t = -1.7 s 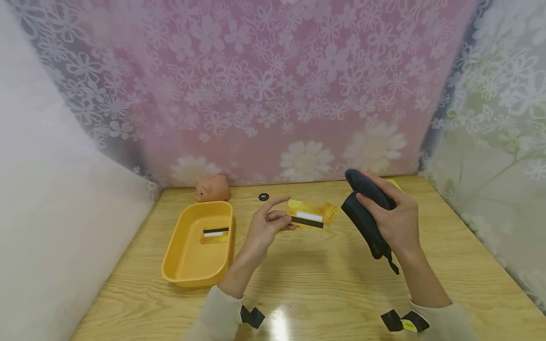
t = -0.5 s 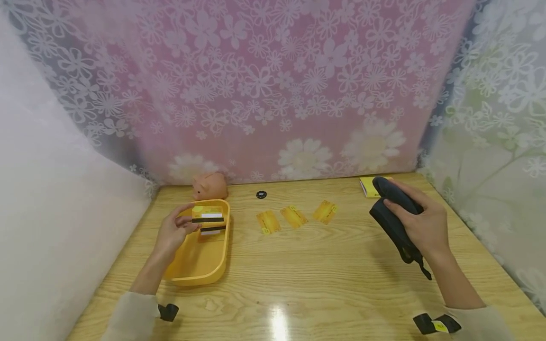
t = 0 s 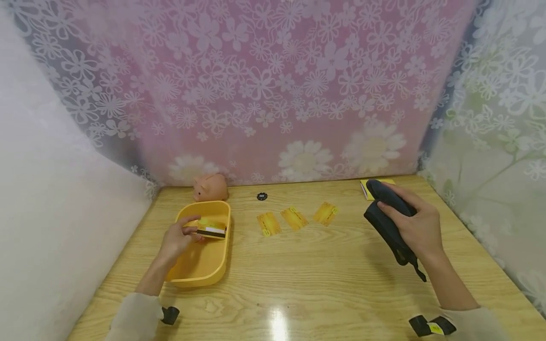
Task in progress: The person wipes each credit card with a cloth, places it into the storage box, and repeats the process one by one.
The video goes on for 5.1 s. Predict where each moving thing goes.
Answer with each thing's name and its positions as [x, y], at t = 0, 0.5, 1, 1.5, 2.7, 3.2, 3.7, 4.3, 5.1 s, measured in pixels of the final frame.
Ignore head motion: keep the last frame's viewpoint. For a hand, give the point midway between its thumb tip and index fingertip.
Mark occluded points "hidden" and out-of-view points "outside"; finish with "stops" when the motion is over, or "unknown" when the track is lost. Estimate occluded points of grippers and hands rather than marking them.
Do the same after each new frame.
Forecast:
dark folded cloth: [391, 222] [386, 222] [384, 223] [384, 224] [376, 223] [374, 224] [375, 225] [362, 227] [307, 233]
yellow credit card: [269, 224] [269, 224] [269, 224] [269, 224] [269, 224] [272, 226] [272, 238] [277, 215] [283, 207]
left hand: [207, 226] [209, 228] [210, 228] [215, 218] [280, 219] [277, 223] [274, 223] [273, 209] [289, 204]
right hand: [387, 193] [383, 194] [380, 195] [381, 195] [371, 195] [370, 196] [371, 196] [357, 199] [301, 208]

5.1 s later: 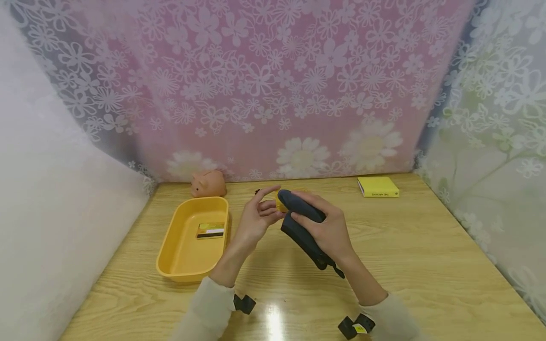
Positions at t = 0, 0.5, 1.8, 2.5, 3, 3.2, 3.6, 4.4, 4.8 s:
dark folded cloth: [305, 228] [295, 229] [329, 212] [292, 230] [310, 221] [320, 218] [320, 214] [292, 228] [302, 220]
yellow credit card: [282, 203] [298, 193] [286, 195] [295, 193] [285, 197] [286, 195] [286, 194] [297, 193] [283, 199]
right hand: [299, 204] [288, 205] [326, 185] [287, 207] [306, 196] [317, 192] [317, 189] [287, 207] [299, 198]

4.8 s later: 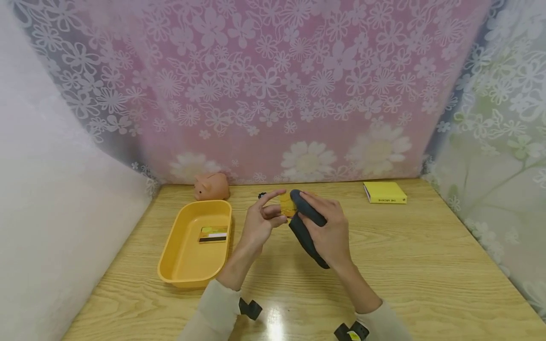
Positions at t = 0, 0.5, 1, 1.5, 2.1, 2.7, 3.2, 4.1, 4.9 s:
dark folded cloth: [308, 227] [338, 217] [336, 215] [336, 215] [337, 215] [336, 216] [312, 225] [313, 226] [320, 220]
right hand: [305, 205] [336, 190] [338, 189] [336, 188] [337, 189] [336, 189] [310, 201] [310, 202] [318, 196]

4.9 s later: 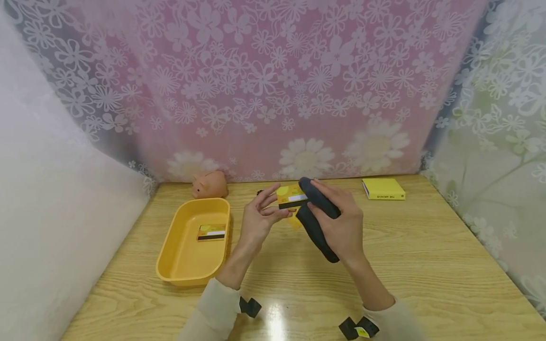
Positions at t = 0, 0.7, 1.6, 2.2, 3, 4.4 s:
dark folded cloth: [318, 218] [299, 228] [335, 211] [303, 224] [305, 225] [373, 218]
yellow credit card: [292, 196] [302, 193] [293, 195] [286, 196] [289, 199] [235, 197]
left hand: [290, 197] [291, 200] [287, 196] [289, 197] [292, 199] [229, 196]
right hand: [316, 193] [293, 209] [334, 186] [300, 203] [302, 203] [369, 190]

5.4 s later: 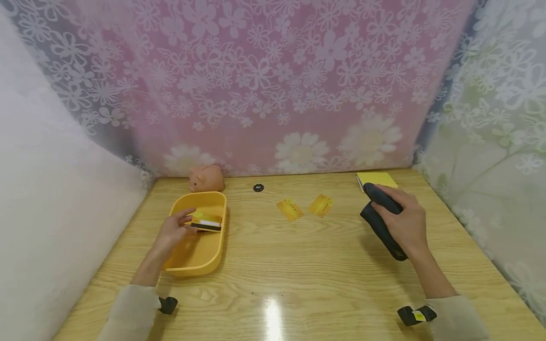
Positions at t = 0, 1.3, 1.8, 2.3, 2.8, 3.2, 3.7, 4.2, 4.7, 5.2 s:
dark folded cloth: [383, 220] [379, 221] [372, 219] [370, 219] [369, 220] [369, 220] [363, 221] [336, 225] [294, 233] [297, 234]
yellow credit card: [289, 209] [289, 209] [289, 209] [292, 209] [290, 211] [284, 212] [287, 206] [290, 205] [302, 197] [298, 197]
left hand: [202, 219] [223, 200] [286, 205] [296, 204] [292, 209] [287, 208] [283, 200] [285, 200] [291, 203] [287, 205]
right hand: [379, 194] [374, 195] [369, 193] [365, 194] [365, 195] [365, 194] [358, 196] [331, 201] [288, 212] [290, 211]

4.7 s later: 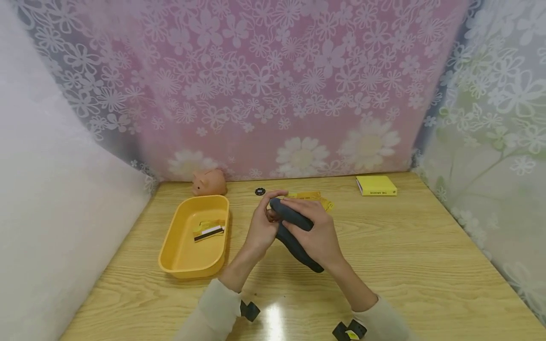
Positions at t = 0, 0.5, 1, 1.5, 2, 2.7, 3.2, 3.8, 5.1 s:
dark folded cloth: [295, 233] [298, 234] [314, 226] [326, 224] [293, 235] [325, 227] [323, 228] [290, 233] [338, 225]
yellow credit card: [303, 198] [299, 198] [288, 207] [289, 207] [296, 199] [291, 207] [290, 204] [296, 197] [284, 208]
left hand: [292, 205] [288, 206] [285, 206] [285, 206] [287, 205] [285, 206] [285, 204] [285, 204] [281, 208]
right hand: [289, 212] [292, 211] [310, 205] [322, 201] [287, 214] [321, 205] [319, 205] [285, 212] [337, 200]

